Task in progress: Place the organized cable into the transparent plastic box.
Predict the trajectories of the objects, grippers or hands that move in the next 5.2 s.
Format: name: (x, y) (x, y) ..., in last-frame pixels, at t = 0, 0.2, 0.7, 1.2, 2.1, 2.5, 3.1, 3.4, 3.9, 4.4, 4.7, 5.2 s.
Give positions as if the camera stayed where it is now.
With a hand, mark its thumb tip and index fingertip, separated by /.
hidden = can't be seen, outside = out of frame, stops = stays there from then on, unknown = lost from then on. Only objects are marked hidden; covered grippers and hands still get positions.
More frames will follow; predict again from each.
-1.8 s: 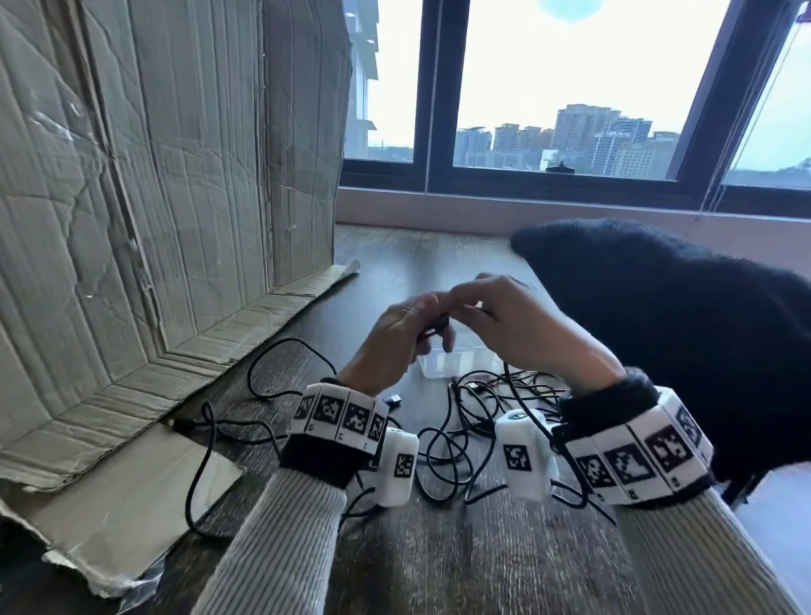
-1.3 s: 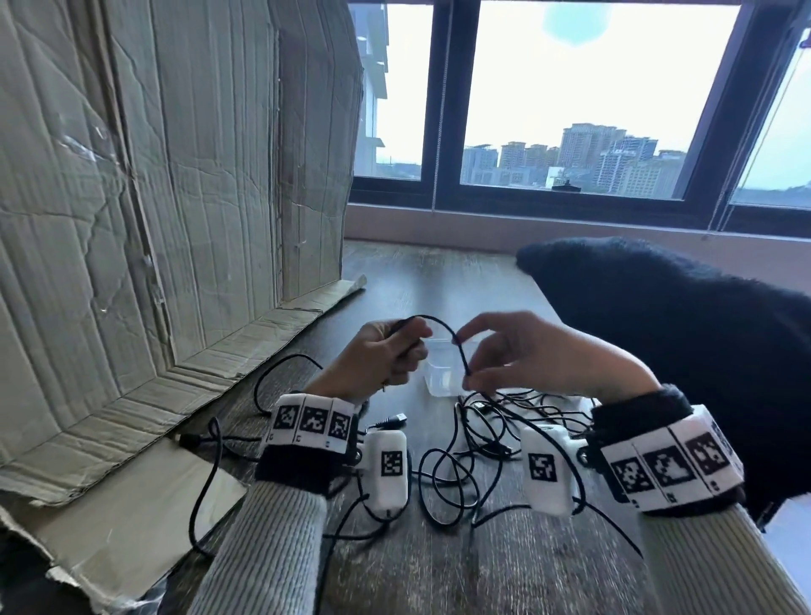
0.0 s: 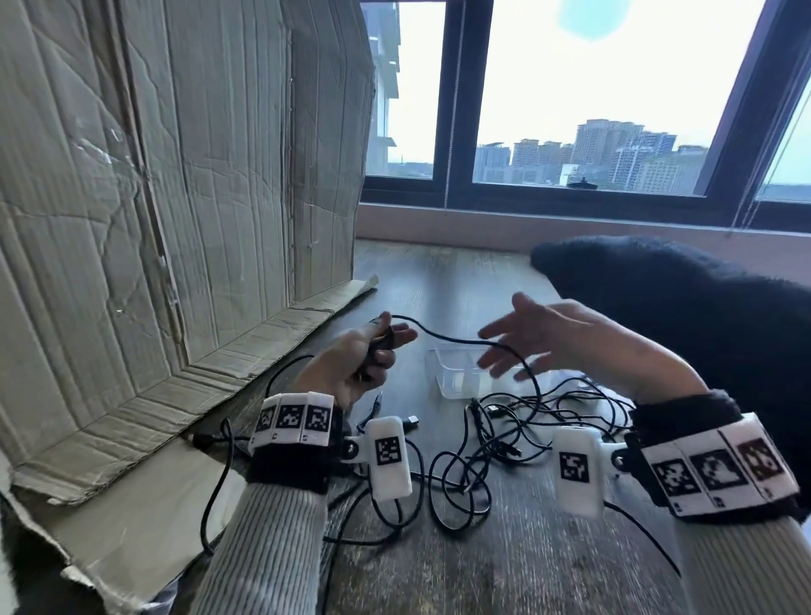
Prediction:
black cable: (388, 332) (375, 331) (358, 338) (444, 348) (435, 330) (388, 317) (433, 353) (442, 358) (372, 318) (325, 320) (369, 315) (422, 373)
left hand: (388, 313)/(404, 328) (369, 307)/(385, 317) (335, 298)/(350, 304) (444, 321)/(463, 351) (426, 296)/(453, 325) (357, 274)/(397, 282) (420, 300)/(461, 307) (472, 350)/(472, 374) (348, 277)/(375, 290) (287, 280)/(310, 290) (343, 269)/(368, 274) (418, 285)/(449, 311)
right hand: (509, 302)/(480, 340) (488, 345)/(470, 362) (457, 391)/(445, 404) (473, 323)/(460, 325) (463, 321)/(471, 323) (436, 350)/(421, 364) (442, 346)/(434, 340) (448, 336)/(472, 340) (457, 379)/(456, 401) (510, 390)/(479, 369) (459, 337)/(437, 332) (429, 378)/(423, 386)

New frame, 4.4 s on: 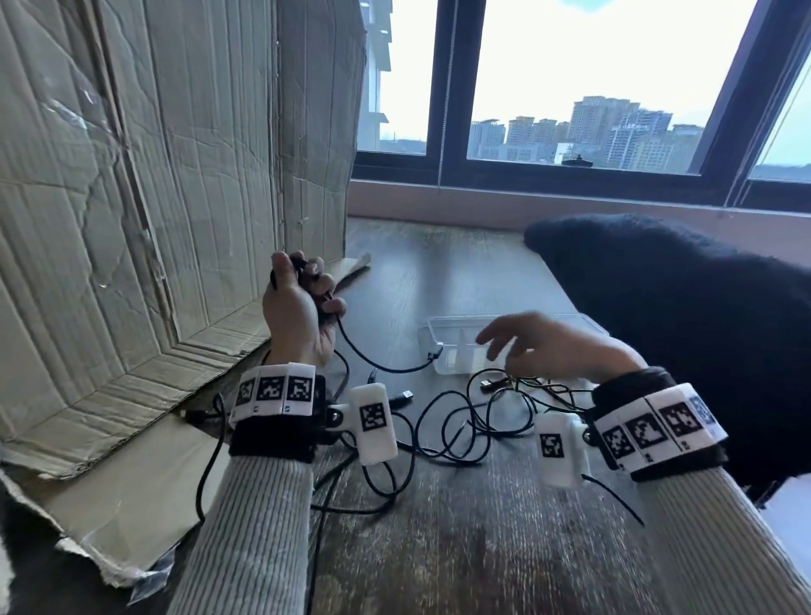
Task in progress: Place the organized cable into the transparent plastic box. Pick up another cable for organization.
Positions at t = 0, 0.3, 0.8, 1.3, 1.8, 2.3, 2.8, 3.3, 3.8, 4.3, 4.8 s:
black cable: (317, 294) (362, 289) (416, 346) (446, 330) (422, 325) (435, 340) (444, 321) (443, 303) (524, 273) (546, 314) (531, 323)
left hand: (278, 253)/(301, 264) (335, 242)/(360, 247) (412, 257)/(443, 284) (422, 268)/(466, 272) (401, 275)/(430, 303) (428, 284)/(449, 330) (440, 288)/(455, 315) (443, 296)/(455, 314) (441, 292)/(417, 274) (348, 317)/(353, 336) (357, 313)/(361, 333)
right hand: (504, 364)/(473, 344) (453, 310)/(431, 307) (423, 351)/(417, 360) (467, 300)/(459, 289) (430, 303)/(431, 327) (439, 319)/(436, 322) (455, 296)/(451, 300) (459, 287)/(451, 287) (542, 260)/(543, 266) (573, 296)/(569, 298) (545, 295)/(542, 294)

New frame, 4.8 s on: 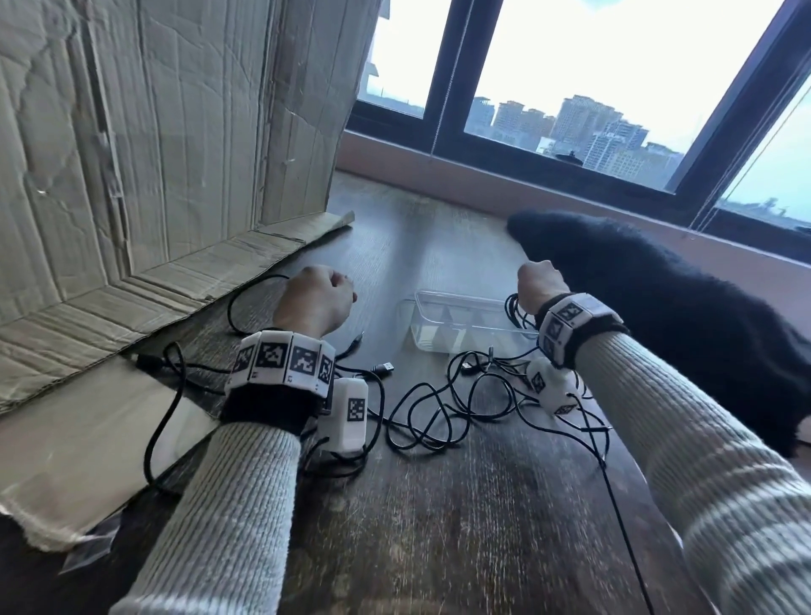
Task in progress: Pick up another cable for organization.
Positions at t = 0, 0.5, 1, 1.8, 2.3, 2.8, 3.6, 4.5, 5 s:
black cable: (520, 312) (509, 328) (513, 338) (511, 332) (509, 330) (515, 341) stops
black USB cable: (437, 411) (437, 411) (437, 411) (437, 411) (437, 411) (437, 411) (434, 419) (471, 266) (488, 243)
left hand: (347, 275)/(350, 296) (346, 271)/(348, 290) (348, 273)/(350, 291) (340, 277)/(343, 295) (340, 276)/(341, 294) (339, 277)/(342, 286) (346, 274)/(350, 284) (470, 192)/(491, 209) (444, 195)/(459, 210)
right hand: (537, 286)/(532, 284) (521, 317)/(522, 311) (493, 321)/(515, 318) (510, 327)/(523, 317) (507, 332)/(523, 330) (511, 336)/(513, 333) (489, 407)/(492, 411) (463, 348)/(467, 296) (557, 246)/(546, 230)

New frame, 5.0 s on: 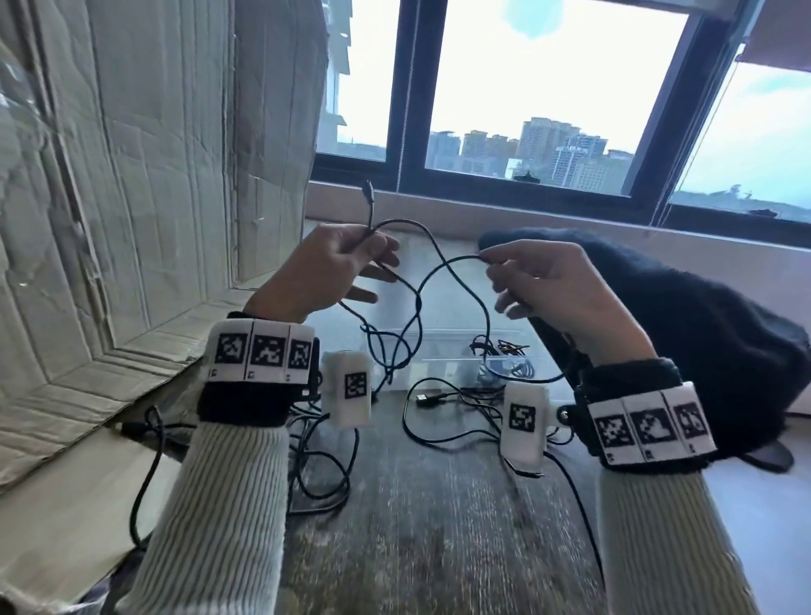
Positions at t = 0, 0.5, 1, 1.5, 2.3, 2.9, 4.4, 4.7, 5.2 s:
black USB cable: (431, 273) (471, 281) (497, 241) (470, 286) (433, 228) (430, 231) (414, 296) (451, 289) (422, 244)
left hand: (384, 237)/(400, 248) (331, 279)/(321, 295) (435, 282)/(427, 305) (351, 234)/(365, 234) (381, 232)/(397, 237) (426, 253)/(453, 234) (402, 232)/(427, 252) (461, 247)/(473, 311) (418, 229)/(436, 242)
right hand: (490, 267)/(479, 255) (535, 248)/(518, 255) (584, 224)/(566, 214) (586, 247)/(566, 257) (481, 254)/(464, 268) (465, 257)/(456, 281) (487, 286)/(474, 295) (486, 270)/(473, 276) (478, 265)/(464, 270)

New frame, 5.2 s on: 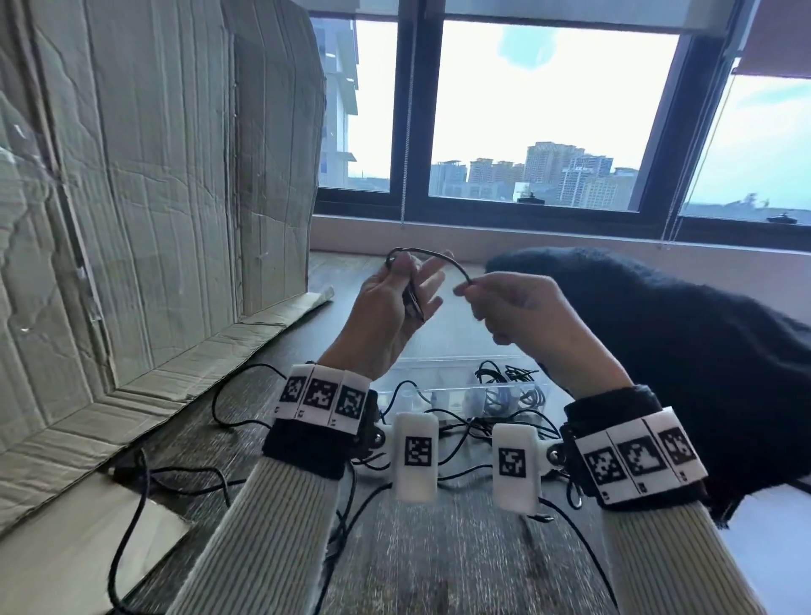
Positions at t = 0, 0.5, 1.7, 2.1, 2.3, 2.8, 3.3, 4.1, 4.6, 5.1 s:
black USB cable: (416, 271) (405, 306) (387, 311) (419, 332) (438, 340) (373, 289) (389, 336) (415, 317) (356, 311) (429, 326)
left hand: (407, 256)/(425, 269) (385, 256)/(405, 253) (359, 280)/(386, 288) (415, 278)/(427, 328) (435, 279)/(460, 354) (354, 263)/(380, 268) (369, 254)/(385, 282) (422, 290)/(446, 306) (333, 286)/(361, 285) (424, 288)/(430, 332)
right hand: (471, 290)/(457, 296) (457, 321)/(446, 335) (424, 342)/(415, 348) (428, 341)/(429, 351) (447, 316)/(465, 323) (468, 301)/(463, 326) (437, 332)/(430, 346) (458, 308)/(453, 331) (416, 384)/(414, 401) (446, 309)/(438, 315)

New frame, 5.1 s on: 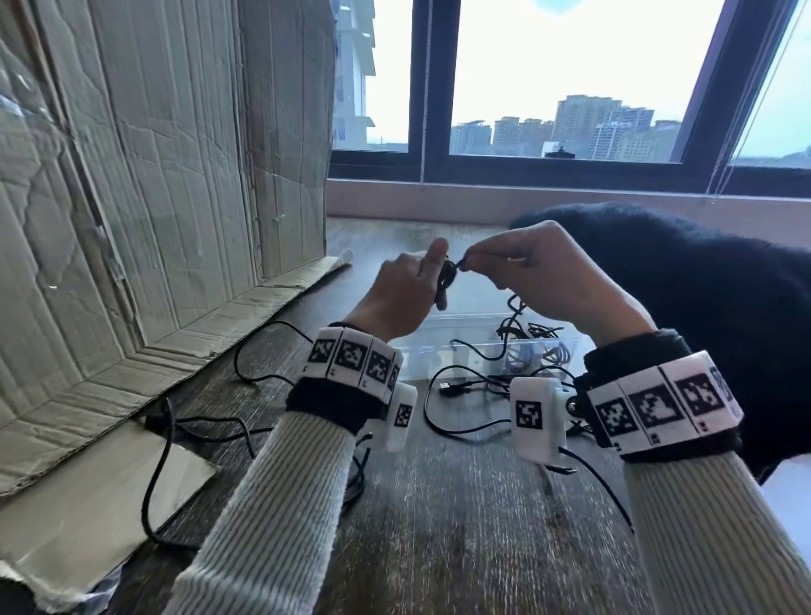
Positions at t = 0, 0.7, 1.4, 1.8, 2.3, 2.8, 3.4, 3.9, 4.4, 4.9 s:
black USB cable: (446, 275) (379, 229) (379, 223) (373, 217) (452, 302) (455, 284) (380, 241) (437, 277) (465, 302) (422, 254)
left hand: (440, 236)/(448, 284) (366, 196)/(396, 201) (378, 190)/(397, 204) (356, 178)/(386, 201) (445, 234)/(474, 320) (469, 275)/(487, 285) (365, 211)/(394, 211) (430, 231)/(443, 298) (485, 282)/(493, 312) (412, 225)/(438, 234)
right hand: (463, 254)/(455, 262) (491, 284)/(469, 271) (425, 290)/(416, 307) (433, 289)/(428, 303) (448, 273)/(458, 263) (486, 253)/(501, 289) (445, 295)/(435, 316) (450, 284)/(446, 293) (479, 255)/(485, 257) (475, 257)/(468, 260)

